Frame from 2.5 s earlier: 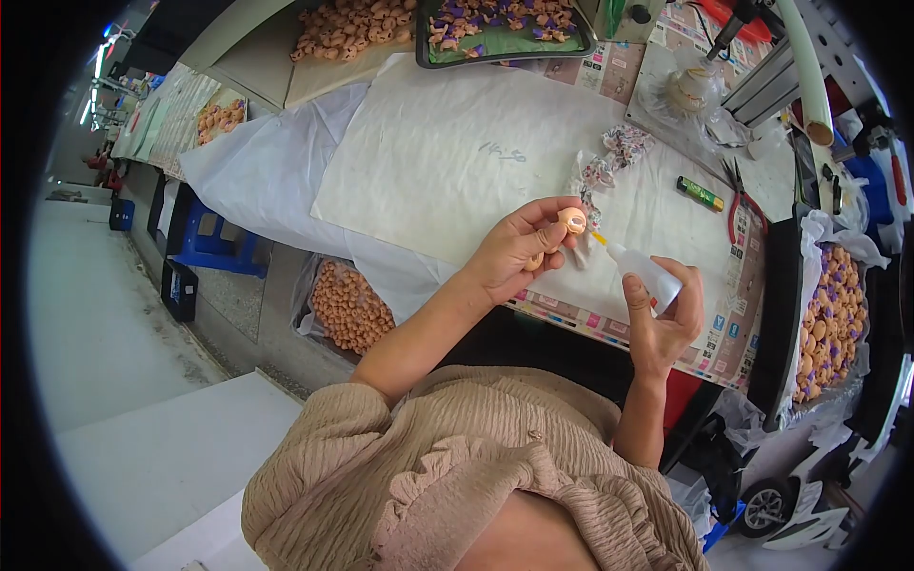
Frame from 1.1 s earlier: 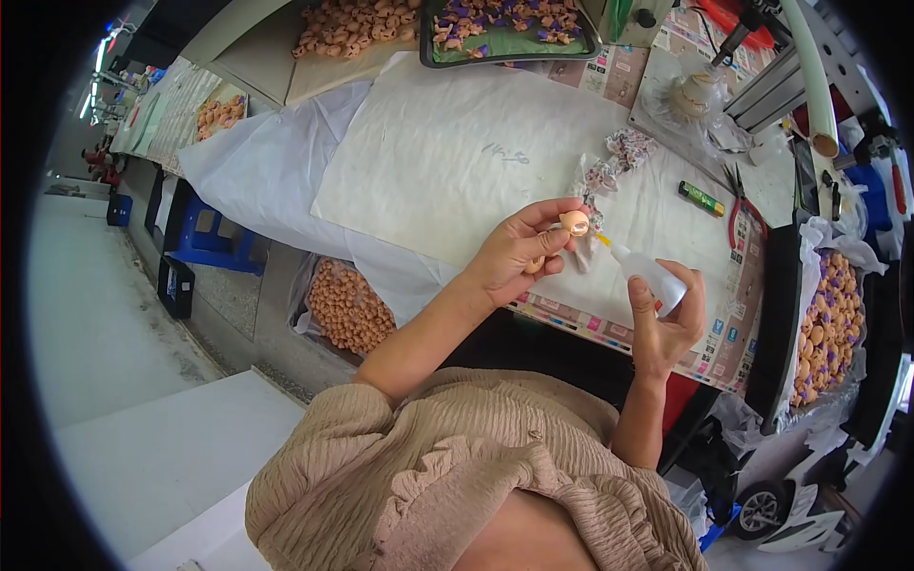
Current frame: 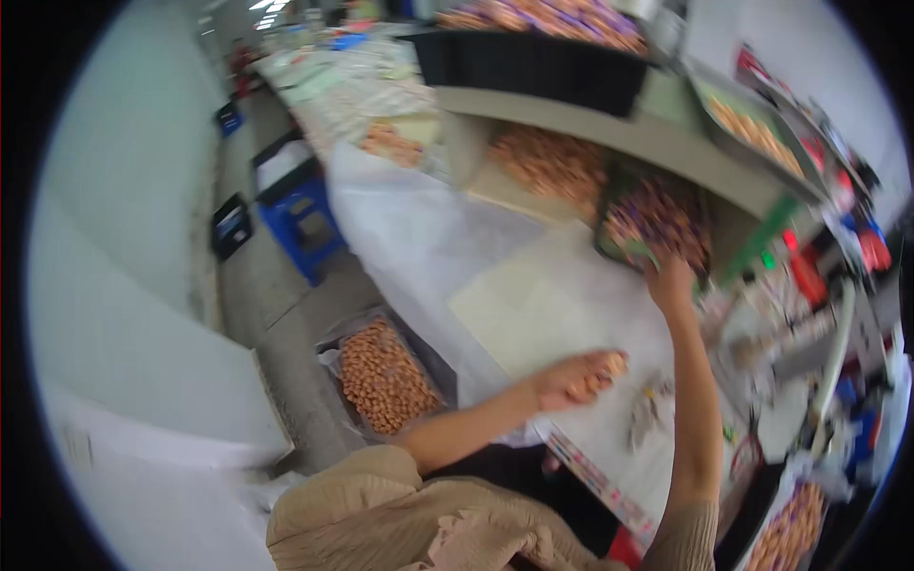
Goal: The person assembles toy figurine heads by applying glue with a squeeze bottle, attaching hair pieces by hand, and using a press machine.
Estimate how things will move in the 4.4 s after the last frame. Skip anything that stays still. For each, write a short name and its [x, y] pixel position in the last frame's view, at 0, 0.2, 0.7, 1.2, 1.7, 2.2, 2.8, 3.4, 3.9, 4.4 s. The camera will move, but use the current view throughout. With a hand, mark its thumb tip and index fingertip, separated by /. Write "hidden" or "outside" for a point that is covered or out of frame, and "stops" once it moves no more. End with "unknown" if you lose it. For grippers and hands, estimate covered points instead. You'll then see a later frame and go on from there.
peach figurine head: [614, 364] [612, 365] [619, 373] [653, 432] [658, 439] [644, 411] [603, 385] [641, 364] [755, 350] [754, 348]
peach figurine head: hidden hidden hidden hidden hidden hidden [565, 403] [602, 377] hidden hidden
purple and peach figurine piece: hidden hidden [650, 356] [669, 437] [671, 439] [655, 410] [613, 375] [651, 350] [760, 339] [760, 344]
assembled peach and purple figurine: hidden hidden hidden hidden hidden hidden [760, 349] [805, 526] hidden hidden
left hand: [602, 362]/[623, 358] [600, 356]/[621, 355] [607, 371]/[627, 362] [650, 427]/[661, 420] [656, 436]/[661, 431] [633, 404]/[644, 405] [593, 377]/[606, 376] [642, 357]/[647, 358] [759, 356]/[754, 353] [750, 354]/[756, 337]
right hand: [646, 262]/[652, 250] [627, 252]/[631, 246] [657, 364]/[658, 350] [668, 446]/[675, 430] [669, 449]/[679, 435] [869, 300]/[887, 278] [762, 361]/[769, 357] [800, 521]/[811, 513] [766, 513]/[776, 503] [741, 480]/[750, 469]

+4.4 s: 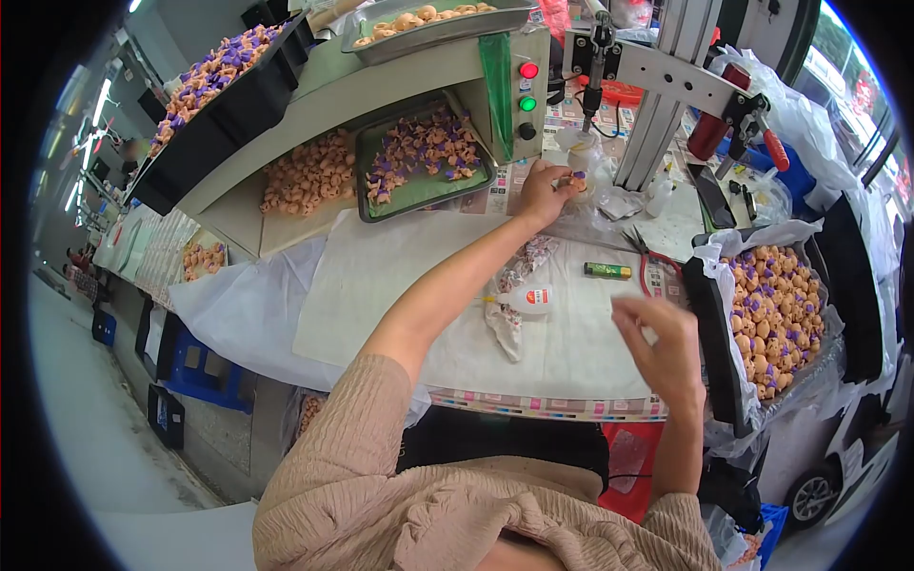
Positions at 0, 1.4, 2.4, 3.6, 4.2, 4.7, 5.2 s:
white squeeze glue bottle with yellow nozzle: [527, 298] [527, 298] [548, 324] [533, 345] [542, 345] [537, 347] [547, 332]
peach figurine head: hidden [446, 312] [458, 323] [473, 331] stops
peach figurine head: hidden [429, 348] [440, 360] [452, 362] stops
left hand: [576, 192]/[569, 173] [433, 311]/[450, 300] [445, 322]/[461, 309] [451, 322]/[480, 320] stops
right hand: [626, 313]/[624, 297] [562, 136]/[561, 87] [533, 334]/[547, 315] [515, 353]/[532, 334] [524, 350]/[542, 334] [522, 355]/[539, 337] [529, 337]/[548, 323]

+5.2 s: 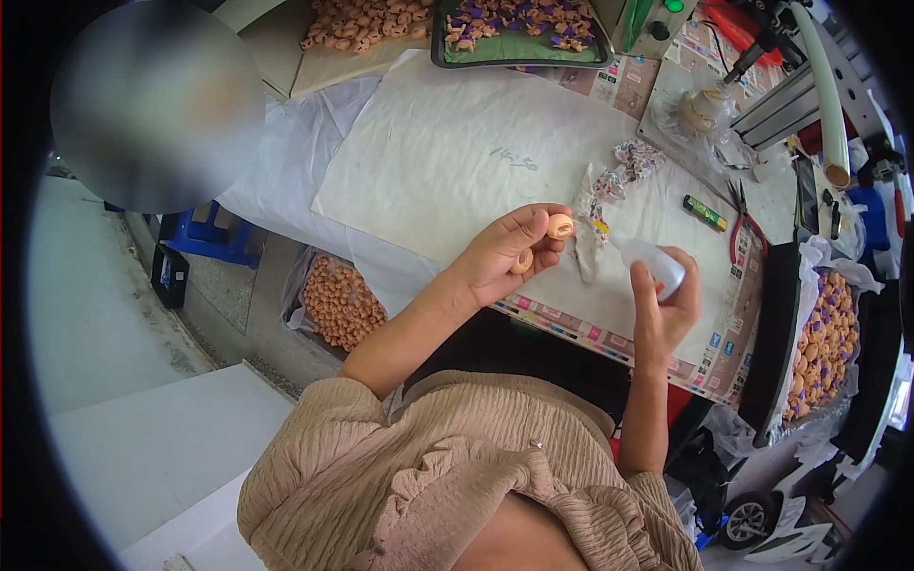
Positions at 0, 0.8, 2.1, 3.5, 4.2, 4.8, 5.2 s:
white squeeze glue bottle with yellow nozzle: [651, 266] [625, 214] stops
peach figurine head: hidden hidden hidden hidden [703, 113] [840, 327] hidden
peach figurine head: [560, 226] [493, 169] [549, 235] [554, 243] [489, 217] [494, 180] [680, 113]
peach figurine head: [521, 260] [459, 211] hidden [500, 278] [451, 258] [455, 220] hidden
purple and peach figurine piece: hidden hidden hidden hidden [711, 102] [841, 316] hidden
purple and peach figurine piece: hidden hidden [580, 237] [572, 231] [488, 194] [494, 160] [677, 95]
left hand: [537, 211]/[563, 213] [472, 172]/[495, 154] [539, 232]/[558, 217] [542, 238]/[557, 233] [480, 218]/[494, 203] [485, 178]/[498, 169] [685, 115]/[682, 115]
right hand: [631, 264]/[655, 255] [596, 72]/[587, 56] [581, 248]/[582, 217] [695, 155]/[694, 124] [728, 120]/[734, 114] [841, 315]/[848, 308] [782, 300]/[793, 278]

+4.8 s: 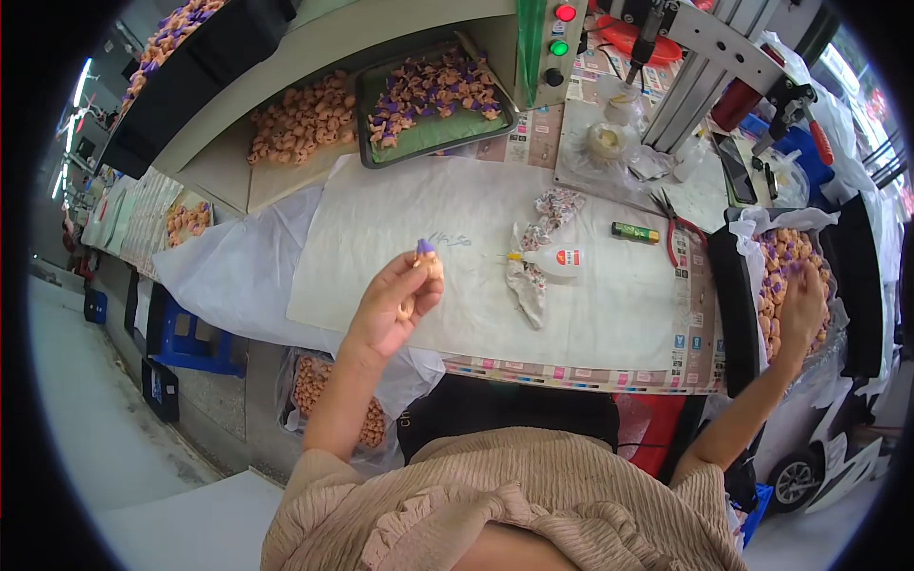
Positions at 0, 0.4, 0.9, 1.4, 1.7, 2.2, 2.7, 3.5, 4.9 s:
white squeeze glue bottle with yellow nozzle: [556, 260] [556, 260] [556, 260] [556, 260] [556, 260] [556, 260] [556, 260] [551, 260] [573, 307]
peach figurine head: [430, 266] [580, 153] [605, 138] [609, 138] [609, 140] [610, 140] [610, 142] hidden hidden
peach figurine head: [406, 307] hidden hidden hidden hidden hidden hidden [476, 232] [502, 288]
purple and peach figurine piece: [426, 248] [574, 138] [608, 129] [613, 131] hidden hidden hidden hidden hidden
press lever with long white handle: hidden hidden hidden hidden outside outside outside [691, 81] [691, 81]
left hand: [421, 267]/[432, 255] [583, 154]/[583, 153] [609, 144]/[597, 129] [616, 146]/[604, 131] [605, 145]/[597, 131] [614, 144]/[602, 133] [611, 143]/[599, 135] [456, 223]/[477, 213] [490, 293]/[503, 269]
right hand: [794, 266]/[799, 256] [715, 284]/[719, 261] [658, 298]/[656, 279] outside unknown

